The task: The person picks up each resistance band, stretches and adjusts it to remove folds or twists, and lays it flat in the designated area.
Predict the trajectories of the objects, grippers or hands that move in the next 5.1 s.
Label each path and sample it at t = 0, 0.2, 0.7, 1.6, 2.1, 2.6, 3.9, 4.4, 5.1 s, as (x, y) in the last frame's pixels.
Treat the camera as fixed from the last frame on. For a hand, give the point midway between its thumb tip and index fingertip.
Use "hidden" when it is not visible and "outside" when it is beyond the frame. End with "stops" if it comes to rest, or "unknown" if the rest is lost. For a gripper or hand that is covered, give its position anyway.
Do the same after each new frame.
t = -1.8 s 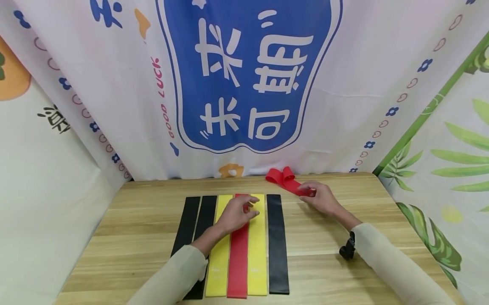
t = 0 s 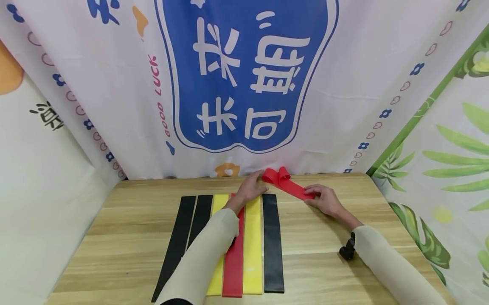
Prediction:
right hand: (298, 197) (298, 197) (298, 198) (300, 199) (303, 196) (310, 191) (311, 187) stops

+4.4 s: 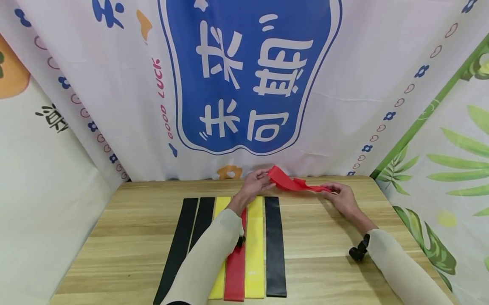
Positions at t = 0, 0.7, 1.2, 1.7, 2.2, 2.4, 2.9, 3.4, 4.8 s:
left hand: (265, 173) (265, 173) (265, 179) (263, 182) (262, 179) (262, 177) (261, 176) (261, 180) (257, 183)
right hand: (314, 189) (315, 188) (317, 187) (318, 187) (320, 186) (320, 185) (320, 184) (320, 184) (325, 185)

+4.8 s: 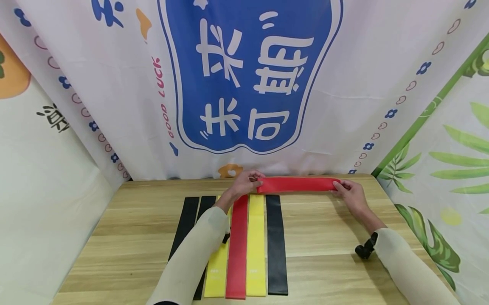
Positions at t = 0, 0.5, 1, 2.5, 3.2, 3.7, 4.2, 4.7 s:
red resistance band: (298, 185) (299, 184) (302, 186) (305, 202) (306, 206) (305, 212) (302, 220) (300, 230)
left hand: (258, 181) (258, 182) (260, 186) (268, 212) (277, 232) (285, 250) (291, 262) (293, 277)
right hand: (326, 184) (328, 182) (330, 180) (329, 181) (322, 176) (314, 174) (304, 179) (294, 186)

